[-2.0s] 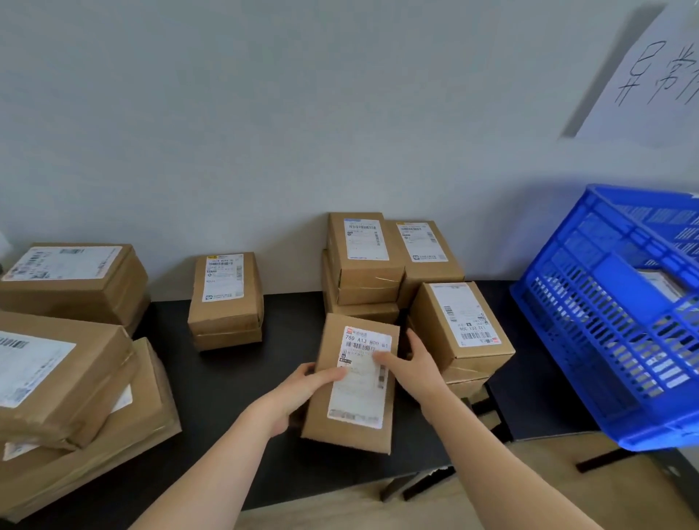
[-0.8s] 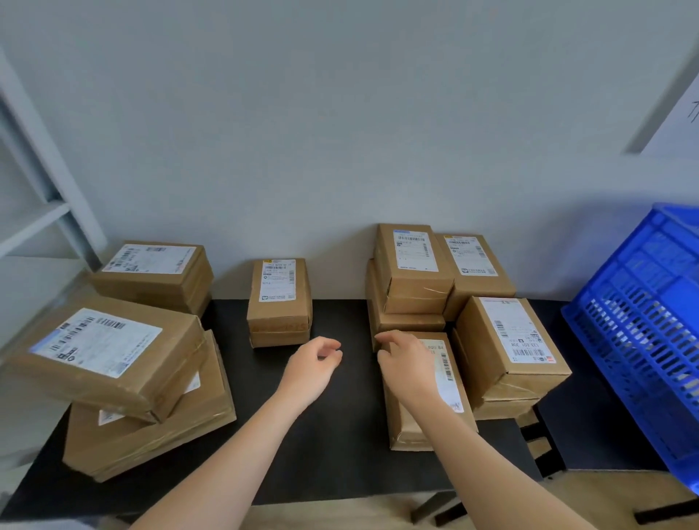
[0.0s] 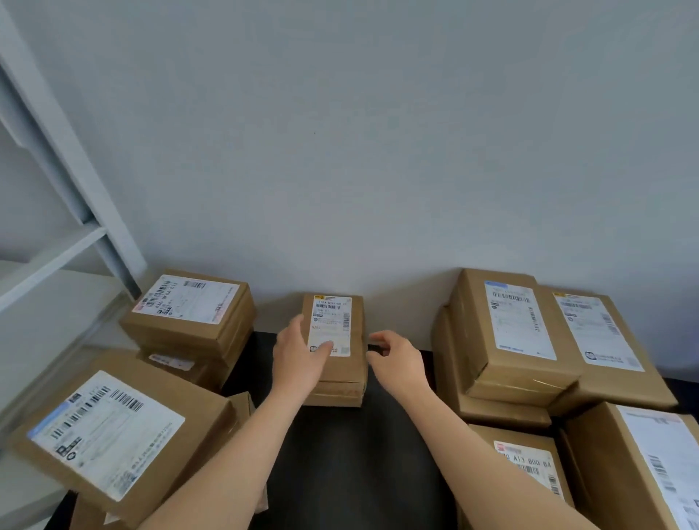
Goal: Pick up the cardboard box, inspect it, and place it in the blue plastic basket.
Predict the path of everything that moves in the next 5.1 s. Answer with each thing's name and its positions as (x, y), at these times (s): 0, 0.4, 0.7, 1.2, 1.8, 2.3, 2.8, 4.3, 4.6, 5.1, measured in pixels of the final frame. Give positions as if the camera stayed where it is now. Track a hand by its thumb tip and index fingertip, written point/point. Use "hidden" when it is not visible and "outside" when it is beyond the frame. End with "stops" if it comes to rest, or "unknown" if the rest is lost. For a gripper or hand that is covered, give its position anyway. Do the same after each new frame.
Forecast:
small cardboard box with yellow-marked label: (333, 348) (332, 345) (335, 346) (351, 370) (362, 463) (359, 470) (357, 469) (350, 458) (354, 467) (371, 465)
left hand: (329, 340)/(302, 311) (324, 332)/(291, 322) (329, 336)/(305, 328) (339, 357)/(309, 344) (354, 444)/(319, 425) (351, 460)/(316, 435) (350, 461)/(313, 439) (347, 433)/(296, 419) (347, 427)/(306, 412) (367, 432)/(333, 407)
right hand: (367, 348)/(369, 332) (348, 336)/(369, 320) (346, 339)/(361, 327) (358, 362)/(386, 343) (369, 455)/(403, 420) (367, 464)/(400, 437) (366, 465)/(397, 435) (367, 454)/(385, 416) (374, 438)/(382, 413) (373, 440)/(392, 412)

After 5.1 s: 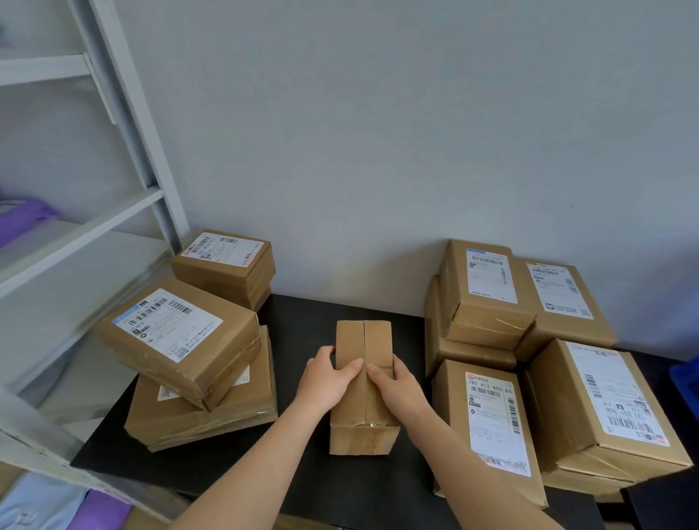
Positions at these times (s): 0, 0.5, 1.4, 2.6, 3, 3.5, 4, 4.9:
left hand: (361, 356)/(335, 342) (359, 364)/(340, 350) (359, 365)/(342, 351) (341, 363)/(323, 345) (354, 351)/(326, 341) (362, 363)/(324, 343) stops
right hand: (366, 362)/(384, 350) (366, 369)/(384, 358) (367, 370)/(381, 361) (361, 369)/(401, 336) (377, 358)/(394, 351) stops

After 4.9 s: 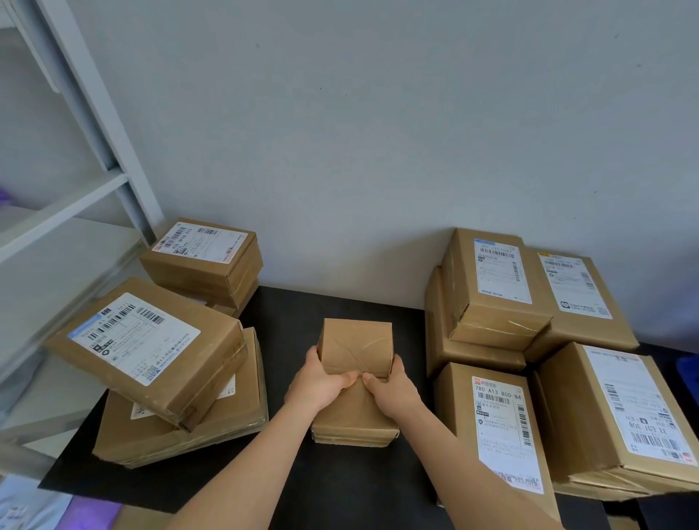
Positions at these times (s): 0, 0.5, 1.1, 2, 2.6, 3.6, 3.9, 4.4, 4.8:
small cardboard box with yellow-marked label: (356, 381) (362, 380) (362, 372) (356, 384) (364, 383) (362, 383) (363, 383) (365, 373) (375, 371)
left hand: (359, 369)/(316, 344) (350, 353)/(324, 358) (357, 350)/(319, 347) (353, 359)/(333, 345) (360, 364)/(342, 350) (359, 365)/(343, 351) (360, 361)/(345, 350) (339, 332)/(335, 329) (346, 329)/(344, 338)
right hand: (363, 370)/(396, 349) (390, 366)/(400, 353) (400, 366)/(410, 345) (358, 369)/(373, 354) (367, 370)/(376, 360) (365, 370)/(370, 366) (364, 369)/(371, 361) (397, 357)/(388, 352) (417, 333)/(409, 344)

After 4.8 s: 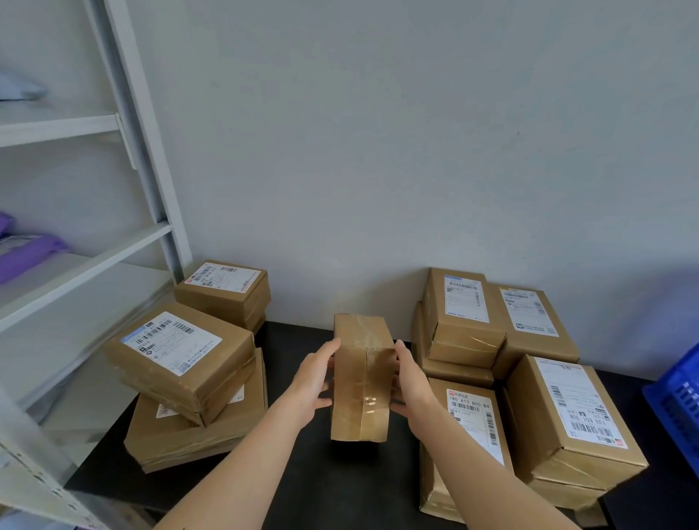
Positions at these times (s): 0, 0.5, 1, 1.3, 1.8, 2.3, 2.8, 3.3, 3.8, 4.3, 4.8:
left hand: (337, 339)/(337, 351) (361, 346)/(336, 342) (366, 350)/(342, 336) (366, 350)/(341, 338) (364, 353)/(339, 339) (367, 348)/(340, 343) (330, 375)/(335, 367) (345, 435)/(341, 397) (358, 402)/(348, 377) (351, 376)/(343, 359) (341, 354)/(330, 333)
right hand: (395, 344)/(391, 359) (366, 353)/(383, 358) (372, 354)/(383, 358) (371, 354)/(383, 358) (370, 355)/(383, 360) (370, 356)/(383, 362) (403, 402)/(392, 388) (378, 442)/(385, 403) (373, 435)/(378, 386) (350, 411)/(393, 346) (346, 413)/(372, 325)

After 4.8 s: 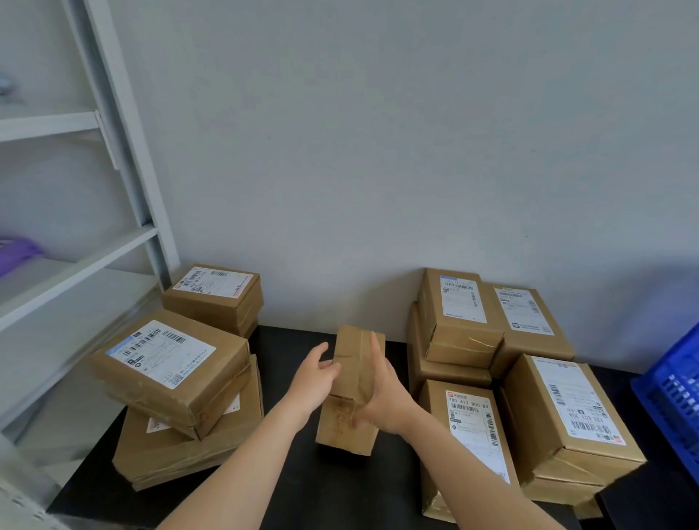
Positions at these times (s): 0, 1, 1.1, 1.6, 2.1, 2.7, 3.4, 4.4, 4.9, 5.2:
small cardboard box with yellow-marked label: (352, 390) (352, 401) (352, 400) (350, 402) (347, 405) (349, 399) (347, 349) (452, 333) outside outside
left hand: (339, 359)/(327, 337) (343, 350)/(331, 341) (342, 351)/(330, 342) (341, 352)/(331, 342) (321, 350)/(323, 347) (310, 351)/(318, 363) (321, 343)/(284, 362) (417, 308)/(406, 296) (628, 302)/(597, 298) outside
right hand: (347, 421)/(371, 329) (351, 360)/(369, 330) (346, 361)/(366, 331) (346, 364)/(364, 331) (349, 363)/(361, 335) (356, 365)/(398, 330) (380, 347)/(426, 334) (464, 327)/(463, 319) (677, 319)/(659, 325) outside

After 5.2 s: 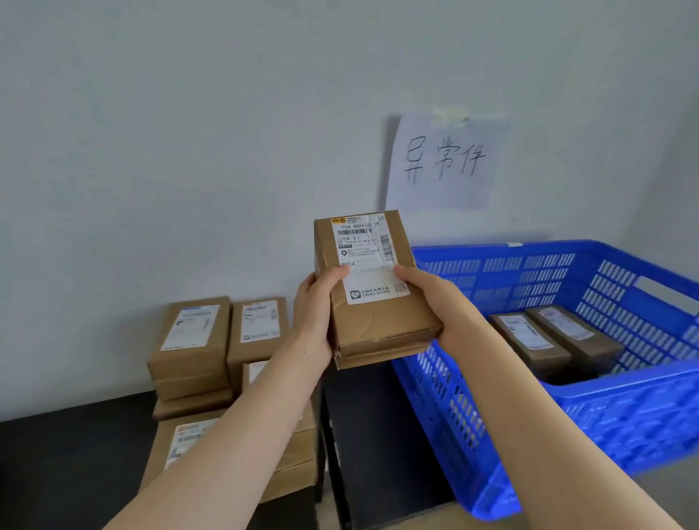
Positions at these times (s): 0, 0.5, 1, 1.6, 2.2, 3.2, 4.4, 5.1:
small cardboard box with yellow-marked label: (374, 287) (534, 238) (539, 262) (508, 296) (500, 315) (530, 308) hidden hidden
left hand: (350, 267)/(345, 267) (492, 228)/(479, 233) (511, 254)/(510, 259) (484, 291)/(478, 291) (478, 310)/(465, 313) (483, 250)/(473, 244) (118, 408)/(102, 366) outside
right hand: (391, 270)/(388, 279) (529, 232)/(526, 243) (540, 259)/(542, 265) (507, 289)/(505, 296) (510, 311)/(501, 313) (499, 255)/(484, 249) (180, 370)/(153, 360) outside

